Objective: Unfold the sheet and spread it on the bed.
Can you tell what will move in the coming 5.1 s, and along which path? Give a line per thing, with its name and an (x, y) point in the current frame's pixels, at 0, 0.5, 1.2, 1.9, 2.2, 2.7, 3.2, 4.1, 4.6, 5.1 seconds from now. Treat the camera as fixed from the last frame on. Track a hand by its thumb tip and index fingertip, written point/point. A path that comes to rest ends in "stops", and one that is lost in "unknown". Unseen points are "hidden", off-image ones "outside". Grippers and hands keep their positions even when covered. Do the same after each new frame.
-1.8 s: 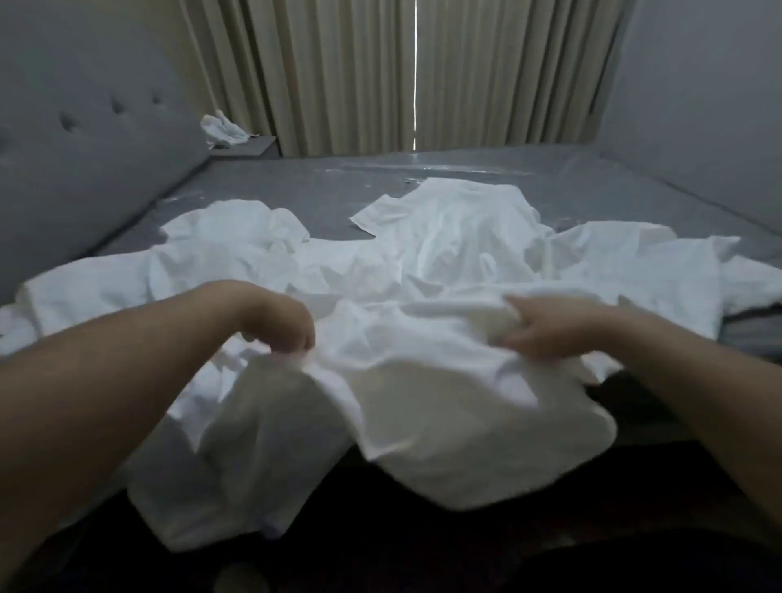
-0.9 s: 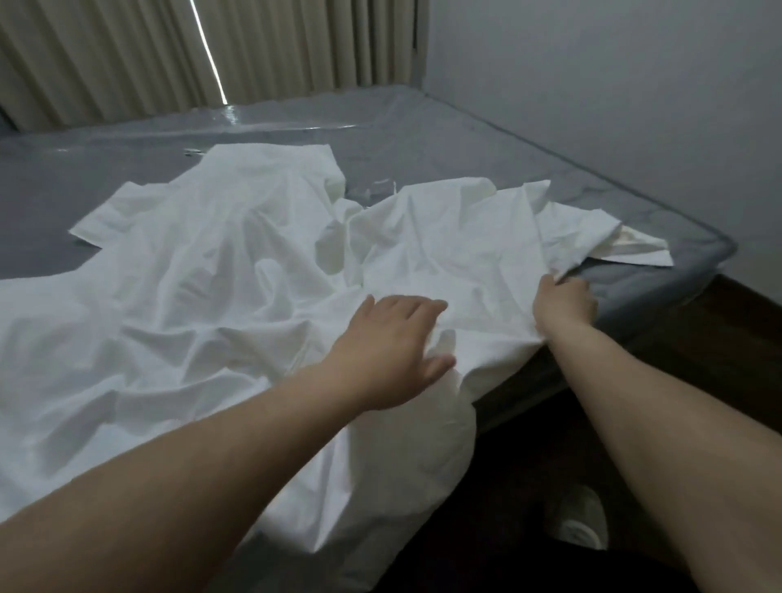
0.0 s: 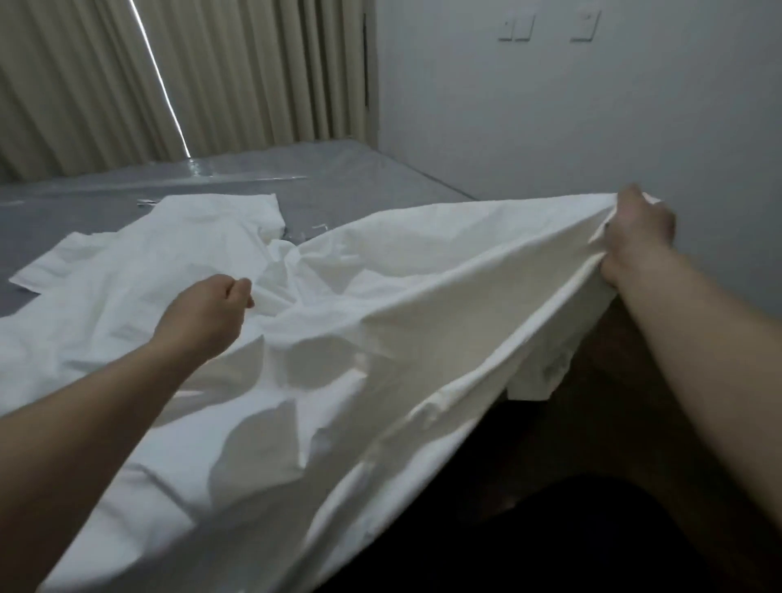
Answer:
white bed sheet: (232, 379) (265, 344) (305, 309) (299, 320) (355, 304) (404, 265) (445, 276) (315, 292) (315, 292) (250, 307)
left hand: (243, 279)/(248, 309) (393, 369)/(386, 350) (441, 322)/(418, 326) (445, 272)/(439, 303) (461, 295)/(447, 307) (447, 295)/(428, 289) (425, 271)/(418, 279) (407, 326)/(386, 306) (372, 380)/(353, 375) (364, 317)/(337, 300)
right hand: (620, 193)/(607, 208) (572, 349)/(579, 375) (481, 316)/(489, 325) (465, 298)/(464, 298) (520, 272)/(518, 279) (565, 260)/(568, 257) (615, 222)/(607, 218) (506, 281)/(516, 265) (430, 324)/(427, 308) (400, 236)/(399, 243)

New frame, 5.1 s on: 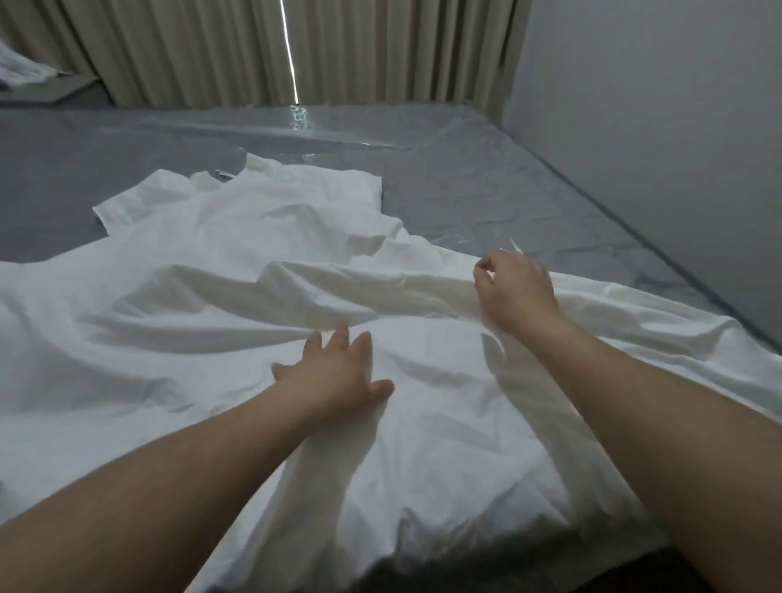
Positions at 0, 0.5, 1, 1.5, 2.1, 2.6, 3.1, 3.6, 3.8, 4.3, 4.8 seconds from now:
white bed sheet: (244, 330) (254, 274) outside outside outside outside outside outside outside outside outside
left hand: (393, 383)/(369, 340) (382, 314)/(367, 310) outside/(578, 16) outside outside outside outside outside outside outside outside
right hand: (483, 271)/(479, 277) (473, 257)/(482, 262) outside outside outside/(734, 27) outside outside outside outside outside outside

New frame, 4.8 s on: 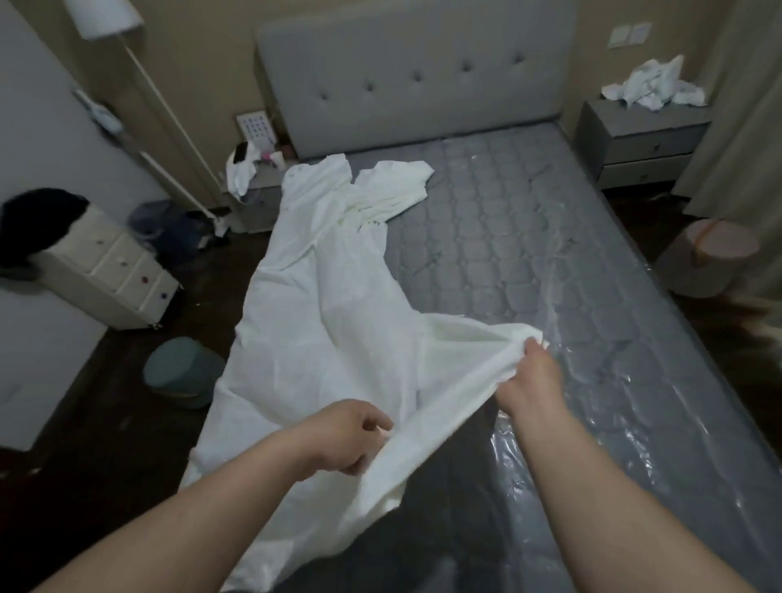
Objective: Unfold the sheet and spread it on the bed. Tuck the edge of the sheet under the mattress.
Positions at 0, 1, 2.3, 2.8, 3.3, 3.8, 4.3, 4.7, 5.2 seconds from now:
white bed sheet: (330, 342) (408, 286) (688, 356) outside (739, 410) outside (377, 371) stops
left hand: (381, 432)/(389, 429) (613, 352)/(621, 365) outside outside outside outside outside outside (775, 102)/(757, 110)
right hand: (503, 332)/(502, 332) (620, 355)/(593, 360) outside outside outside outside outside outside outside

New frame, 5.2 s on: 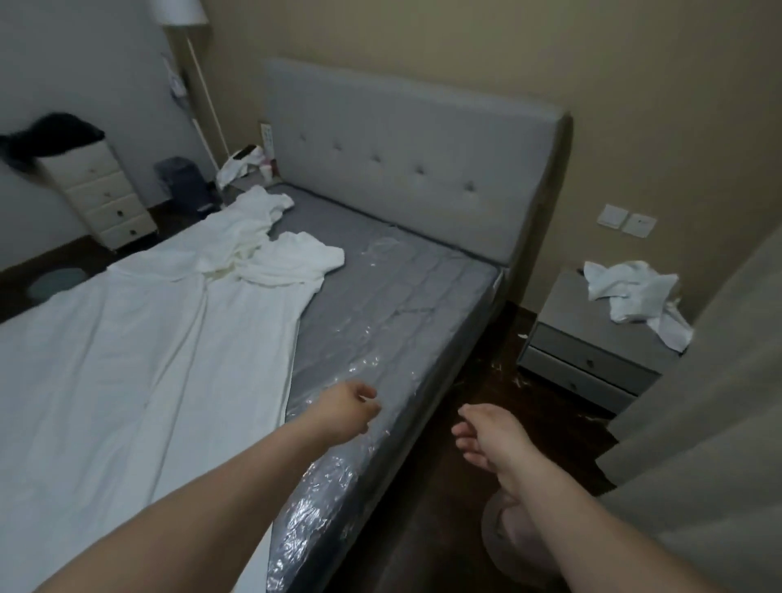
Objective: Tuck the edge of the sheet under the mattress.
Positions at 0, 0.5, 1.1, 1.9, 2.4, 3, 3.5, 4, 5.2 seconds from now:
white bed sheet: (141, 361) (141, 361) (141, 361) (141, 361) (249, 303) (300, 308) (326, 316) (346, 314) (405, 297)
left hand: (375, 401)/(373, 396) (358, 296)/(353, 298) (326, 269)/(326, 270) (320, 302)/(314, 305) (312, 301)/(304, 295) (372, 314)/(373, 312) (388, 291)/(390, 294) (403, 333)/(400, 330) (478, 297)/(463, 289)
right hand: (465, 407)/(459, 411) (410, 264)/(409, 271) (366, 246)/(367, 247) (345, 287)/(344, 292) (333, 299)/(329, 292) (361, 278)/(361, 280) (409, 248)/(401, 235) (439, 307)/(434, 308) (485, 275)/(483, 275)

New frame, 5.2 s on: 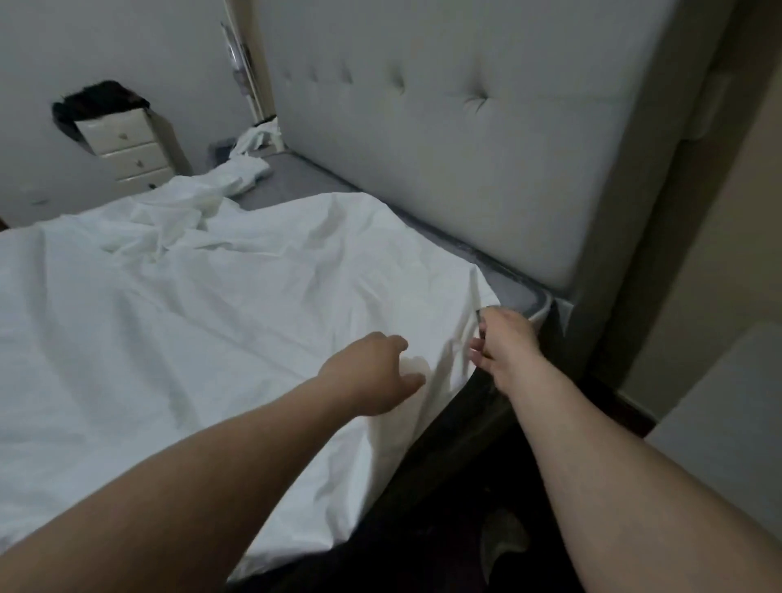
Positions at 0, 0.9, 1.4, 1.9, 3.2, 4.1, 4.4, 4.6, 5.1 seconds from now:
white bed sheet: (171, 330) (205, 316) (213, 323) (285, 311) (223, 345) (163, 384) (160, 393) (219, 357) (315, 317)
left hand: (422, 376)/(401, 344) (461, 393)/(496, 391) (436, 358)/(444, 349) (490, 404)/(467, 370) (374, 442)/(363, 396) (342, 443)/(334, 448) (356, 544)/(366, 553) (417, 454)/(423, 444) (480, 392)/(453, 367)
right hand: (482, 317)/(472, 316) (477, 320)/(475, 339) (499, 300)/(505, 307) (581, 320)/(576, 332) (456, 347)/(462, 371) (442, 365)/(441, 400) (437, 380)/(433, 393) (457, 414)/(471, 428) (522, 333)/(520, 358)

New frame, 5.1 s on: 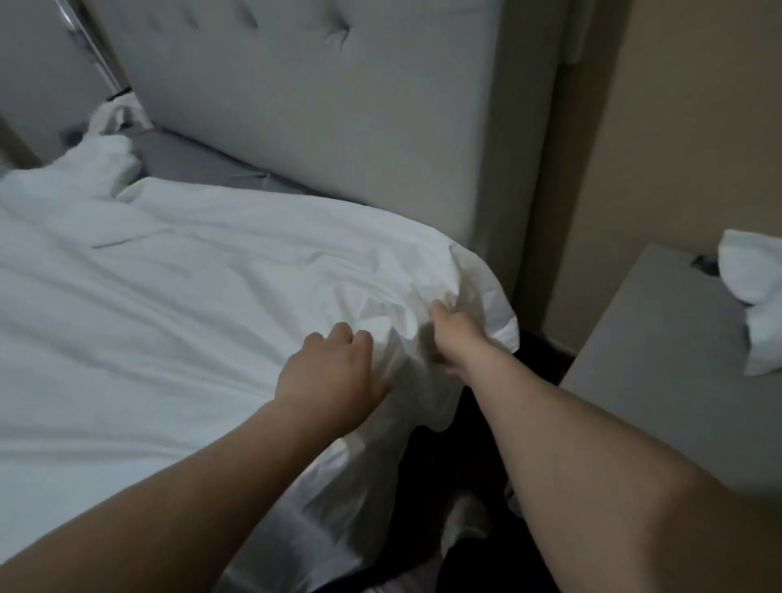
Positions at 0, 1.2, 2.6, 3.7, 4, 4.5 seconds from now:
white bed sheet: (159, 330) (134, 337) (125, 326) outside outside (93, 346)
left hand: (389, 377)/(357, 354) (321, 402)/(311, 388) (339, 396)/(292, 411) (255, 354)/(264, 366) (257, 359)/(272, 369) (310, 349)/(310, 344)
right hand: (432, 300)/(437, 326) (397, 311)/(397, 327) (429, 275)/(434, 303) (311, 358)/(308, 355) (288, 356)/(301, 362) (480, 247)/(479, 251)

